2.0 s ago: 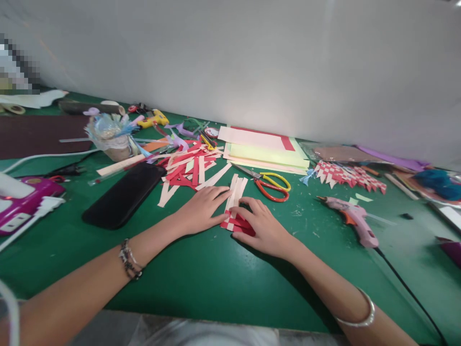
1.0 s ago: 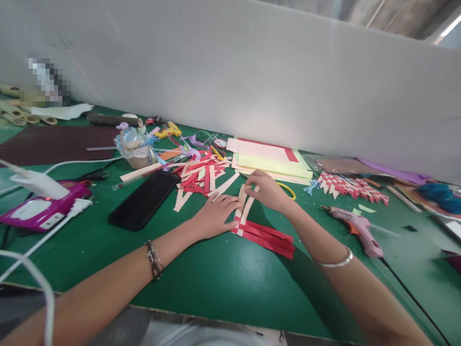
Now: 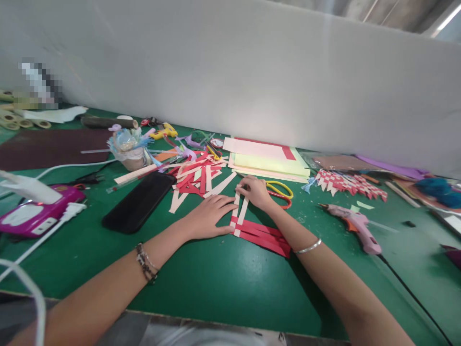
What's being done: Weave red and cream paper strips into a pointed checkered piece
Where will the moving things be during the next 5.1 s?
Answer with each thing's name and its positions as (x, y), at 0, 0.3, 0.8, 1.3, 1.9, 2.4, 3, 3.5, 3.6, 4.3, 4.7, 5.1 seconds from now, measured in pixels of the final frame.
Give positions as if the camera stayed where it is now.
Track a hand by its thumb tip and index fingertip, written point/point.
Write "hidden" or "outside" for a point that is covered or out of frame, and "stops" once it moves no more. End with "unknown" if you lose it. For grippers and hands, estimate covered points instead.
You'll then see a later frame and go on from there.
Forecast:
left hand: (236, 230)/(239, 209) (236, 231)/(239, 210) (235, 232)/(240, 208) (236, 236)/(240, 208) (235, 237)/(236, 219) (236, 234)/(237, 219) (234, 235)/(241, 219) (230, 262)/(244, 232) (231, 265)/(244, 234) (230, 268)/(244, 239) (228, 276)/(243, 239) (226, 275)/(243, 238)
right hand: (237, 188)/(240, 191) (240, 183)/(239, 182) (245, 219)/(241, 209) (242, 214)/(240, 206) (245, 238)/(244, 221) (241, 236)/(240, 226) (248, 236)/(246, 227) (265, 229)/(265, 230) (266, 232)/(265, 230) (268, 221)/(260, 226) (255, 232)/(257, 231) (259, 226)/(258, 235)

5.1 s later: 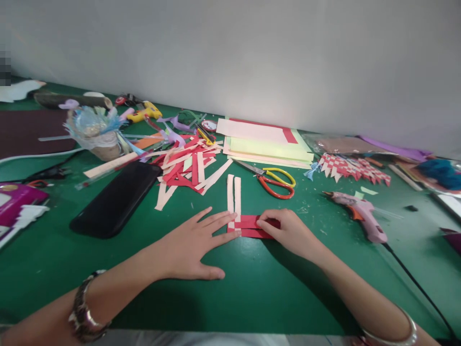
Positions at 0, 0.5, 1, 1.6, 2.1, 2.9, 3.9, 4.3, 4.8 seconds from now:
right hand: (259, 221)/(258, 231) (259, 220)/(266, 231) (264, 238)/(257, 229) (253, 232)/(256, 237) (256, 227)/(262, 241) (261, 229)/(266, 240) (240, 238)/(237, 210) (240, 234)/(236, 213) (241, 235)/(236, 214)

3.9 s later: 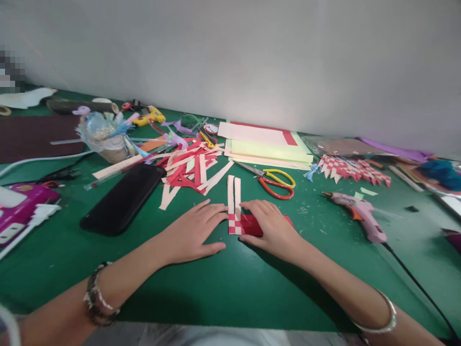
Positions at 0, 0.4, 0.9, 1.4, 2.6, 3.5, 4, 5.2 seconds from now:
red and cream woven paper piece: (241, 220) (240, 219) (241, 219) (240, 218) (245, 221) (255, 225) (246, 220) (248, 221)
folded cream paper strip: (218, 176) (218, 176) (218, 176) (218, 176) (225, 156) (290, 214) (322, 210) (304, 224)
left hand: (226, 248)/(230, 220) (227, 245)/(232, 219) (227, 244)/(235, 221) (228, 258)/(240, 230) (226, 169)/(219, 176) (258, 222)/(259, 222) (234, 235)/(246, 212) (237, 226)/(242, 213)
right hand: (241, 237)/(238, 210) (240, 233)/(236, 212) (242, 234)/(237, 213) (246, 229)/(240, 229) (262, 209)/(255, 211) (285, 232)/(281, 236) (325, 220)/(319, 221) (307, 252)/(301, 252)

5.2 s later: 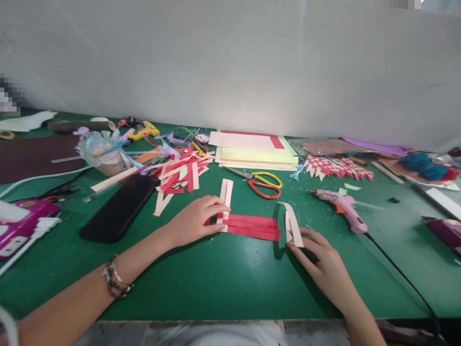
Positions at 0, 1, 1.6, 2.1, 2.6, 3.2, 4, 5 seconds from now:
red and cream woven paper piece: (236, 221) (235, 218) (236, 216) (235, 216) (236, 218) (260, 226) (258, 225) (254, 221)
folded cream paper strip: (290, 221) (294, 222) (294, 222) (291, 223) (288, 224) (288, 224) (280, 227) (287, 224)
left hand: (226, 226)/(231, 214) (225, 225)/(223, 218) (226, 216)/(222, 218) (226, 216)/(223, 218) (225, 232)/(225, 220) (262, 239)/(259, 225) (261, 239)/(262, 217) (256, 227)/(256, 220)
right hand: (293, 247)/(289, 248) (293, 244)/(289, 247) (293, 244)/(289, 248) (288, 247)/(286, 249) (283, 247)/(277, 248) (284, 248)/(279, 249) (280, 251)/(277, 256) (283, 243)/(281, 245)

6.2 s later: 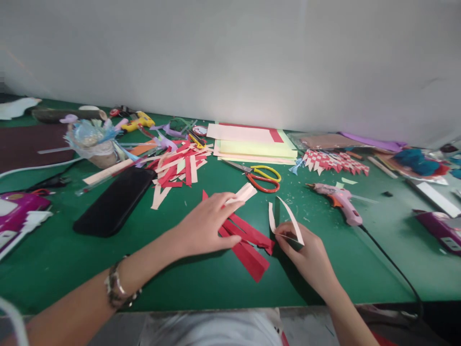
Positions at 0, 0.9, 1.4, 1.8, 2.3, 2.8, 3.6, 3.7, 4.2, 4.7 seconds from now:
red and cream woven paper piece: (238, 231) (232, 227) (229, 227) (229, 228) stops
folded cream paper strip: (285, 217) (256, 178) stops
left hand: (237, 239)/(244, 206) (214, 239)/(223, 222) (224, 246)/(224, 222) (225, 247)/(227, 221) (224, 246)/(229, 227) (223, 245)/(227, 226) (228, 252)/(222, 230) (229, 248)/(222, 231) (224, 243)/(222, 230) (224, 243)/(229, 227)
right hand: (279, 236)/(276, 238) (291, 205)/(279, 200) (231, 246)/(224, 223) (233, 241)/(228, 228) (235, 247)/(235, 235) (253, 227)/(262, 240) (237, 229)/(229, 219) (233, 230)/(223, 221) (237, 228)/(228, 223) (245, 226)/(241, 223)

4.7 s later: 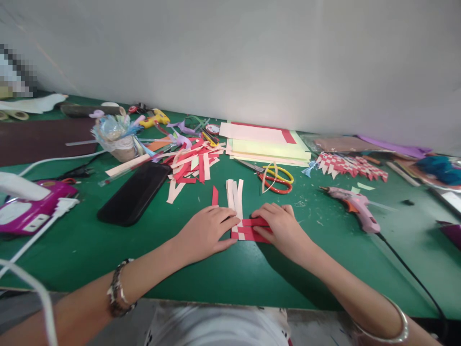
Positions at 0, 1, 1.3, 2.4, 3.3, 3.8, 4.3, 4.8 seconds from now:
right hand: (256, 224)/(253, 221) (255, 220)/(251, 220) (255, 219)/(248, 220) (252, 222)/(237, 216) (233, 202)/(231, 187) (237, 195)/(235, 187) (239, 191)/(237, 182) (241, 188)/(236, 183)

